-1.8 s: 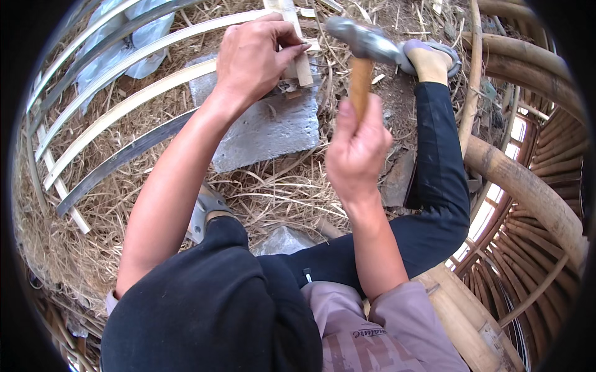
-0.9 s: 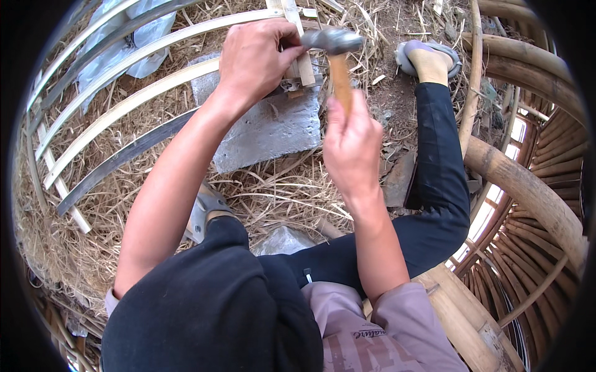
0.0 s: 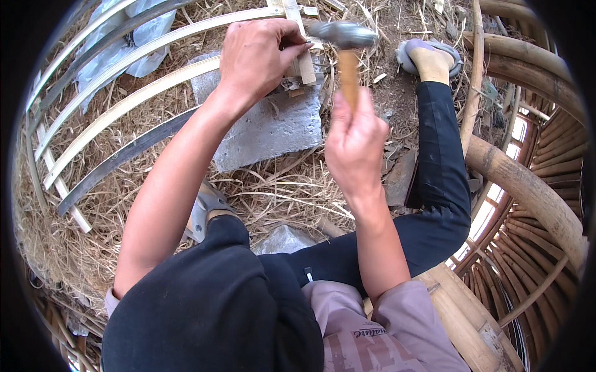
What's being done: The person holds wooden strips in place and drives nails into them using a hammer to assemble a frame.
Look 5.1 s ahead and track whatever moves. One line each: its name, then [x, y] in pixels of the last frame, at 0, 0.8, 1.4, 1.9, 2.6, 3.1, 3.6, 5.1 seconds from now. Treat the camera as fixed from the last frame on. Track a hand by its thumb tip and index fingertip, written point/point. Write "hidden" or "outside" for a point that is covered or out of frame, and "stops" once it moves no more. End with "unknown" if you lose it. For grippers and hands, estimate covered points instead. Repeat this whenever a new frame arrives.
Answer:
ball-peen hammer with wooden handle: [348, 72] [380, 80] [338, 71] [375, 78] [392, 97] [384, 80] [380, 78] [342, 73]
small metal nail: [308, 44] [307, 42] [303, 38] [303, 38] [304, 38] [299, 36] [301, 37] [296, 37]
narrow pale wooden cross strip: [297, 26] [295, 22] [291, 21] [290, 20] [291, 19] [290, 19] [288, 15] [290, 25]
left hand: [308, 46]/[300, 42] [303, 42]/[295, 37] [299, 42]/[290, 36] [299, 39]/[291, 34] [300, 36]/[291, 32] [302, 43]/[294, 33] [296, 41]/[288, 35] [309, 60]/outside
right hand: [340, 97]/[346, 100] [339, 100]/[348, 104] [325, 95]/[333, 97] [330, 96]/[336, 101] [332, 96]/[341, 93] [351, 101]/[352, 106] [348, 97]/[349, 112] [329, 96]/[332, 95]

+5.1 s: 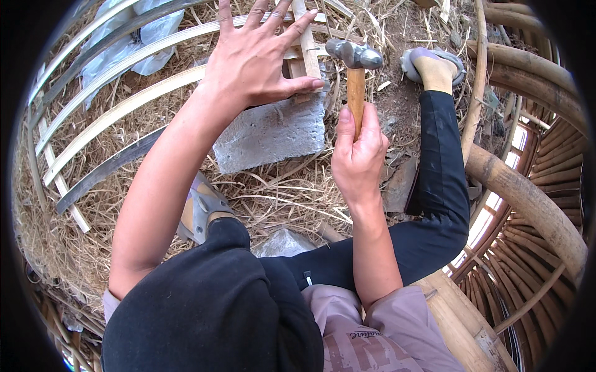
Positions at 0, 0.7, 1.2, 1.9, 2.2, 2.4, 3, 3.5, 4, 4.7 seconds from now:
ball-peen hammer with wooden handle: [356, 87] [349, 83] [352, 83] [352, 81] [351, 85] [355, 86] [356, 84] [347, 84] [363, 89] [402, 72]
left hand: [324, 74]/[311, 5] [325, 83]/[309, 7] [331, 86]/outside [323, 86]/[307, 11] [325, 85]/[310, 10] [330, 83]/[321, 12] [328, 66]/[314, 8] unknown
right hand: [342, 110]/[345, 108] [343, 106]/[344, 101] [343, 108]/[347, 104] [342, 107]/[348, 99] [343, 110]/[347, 102] [347, 110]/[352, 104] [350, 108]/[353, 103] [343, 107]/[344, 103] [353, 109]/[355, 103] [380, 98]/[379, 95]

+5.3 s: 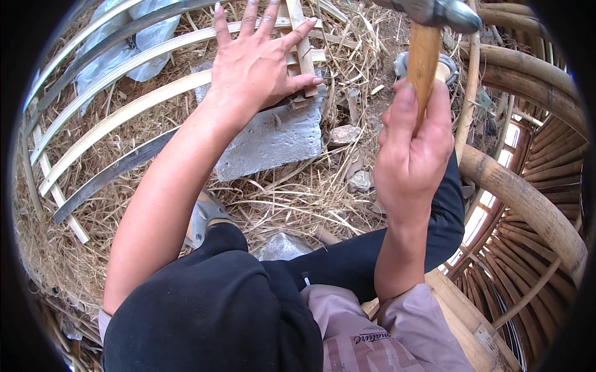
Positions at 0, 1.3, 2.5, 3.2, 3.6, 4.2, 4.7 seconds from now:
ball-peen hammer with wooden handle: [423, 56] [339, 69] [337, 75] [374, 77] [359, 99] [384, 118] [370, 113]
narrow pale wooden cross strip: [304, 46] [303, 44] [300, 45] [300, 28] stops
left hand: [327, 77]/[312, 17] [323, 73]/[309, 14] [316, 104]/[319, 47] [303, 102]/[319, 49] [300, 103]/[320, 49] [297, 102]/[321, 48] [300, 99]/[320, 48]
right hand: [393, 88]/[395, 88] [308, 48]/[328, 60] [306, 52]/[319, 65] [347, 63]/[356, 80] [346, 117]/[340, 122] [356, 126]/[354, 127] [343, 121]/[345, 122]

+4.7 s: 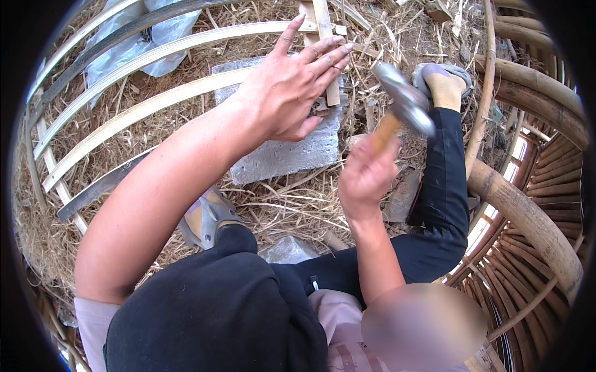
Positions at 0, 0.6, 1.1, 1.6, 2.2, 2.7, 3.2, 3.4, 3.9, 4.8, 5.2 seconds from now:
ball-peen hammer with wooden handle: [388, 128] [408, 149] [383, 130] [357, 118] [355, 119] [376, 111] [366, 85] [365, 86] [366, 85] [364, 82] [393, 91]
left hand: [319, 107]/[342, 57] [307, 113]/[340, 58] [308, 111]/[338, 56] [304, 113]/[337, 59] [306, 113]/[341, 58] [306, 112]/[340, 57] [303, 114]/[330, 67] [287, 139]/[317, 98] [276, 130]/[301, 95] [320, 112]/[344, 60] [320, 109]/[341, 58]
right hand: [362, 135]/[363, 135] [380, 151]/[377, 147] [360, 143]/[357, 142] [344, 134]/[349, 134] [342, 133]/[346, 133] [342, 112]/[357, 121] [333, 70]/[353, 85] [335, 72]/[352, 87] [335, 72]/[352, 88] [336, 65]/[349, 81] [379, 88]/[373, 100]

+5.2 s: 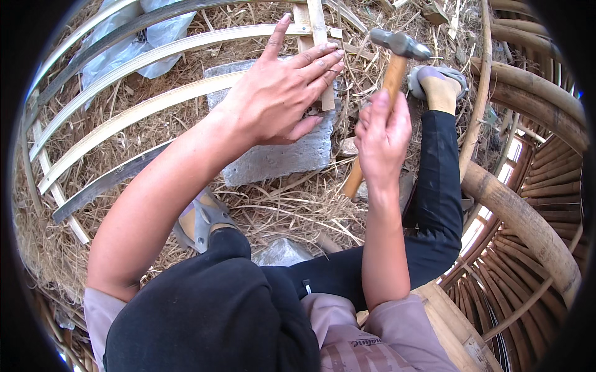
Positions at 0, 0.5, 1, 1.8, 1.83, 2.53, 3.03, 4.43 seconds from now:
ball-peen hammer with wooden handle: [388, 93] [384, 118] [368, 118] [359, 111] [356, 110] [424, 113] [391, 95] [374, 110]
left hand: [314, 110]/[336, 60] [317, 109]/[334, 59] [309, 112]/[334, 58] [305, 110]/[328, 59] [305, 110]/[327, 58] [305, 109]/[336, 58] [314, 107]/[339, 73] [321, 68]/[323, 62]
right hand: [374, 90]/[368, 102] [358, 134]/[361, 132] [354, 138]/[357, 137] [350, 131]/[354, 128] [346, 129]/[351, 126] [401, 119]/[388, 122] [380, 76]/[377, 95] [360, 128]/[361, 128]

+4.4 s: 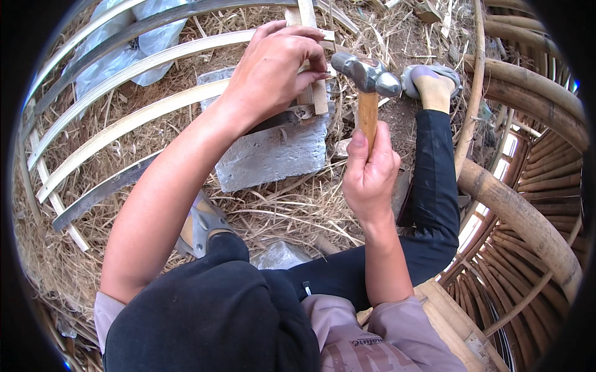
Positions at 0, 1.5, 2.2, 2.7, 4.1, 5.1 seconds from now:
ball-peen hammer with wooden handle: [368, 112] [374, 112] [348, 99] [342, 94] [356, 75] [349, 79]
small metal nail: [327, 73] hidden [320, 67] outside [277, 88] [276, 89]
narrow pale wooden cross strip: [310, 28] [309, 33] [305, 12] [300, 35] [309, 44] [308, 41]
left hand: [315, 71]/[316, 65] [327, 76]/[327, 61] [314, 69]/[316, 66] outside [270, 91]/[273, 86] [268, 90]/[272, 81]
right hand: [354, 130]/[355, 131] [357, 132]/[356, 135] [309, 93]/[335, 102] [297, 99]/[329, 109] [321, 77]/[343, 64] [313, 86]/[335, 70]

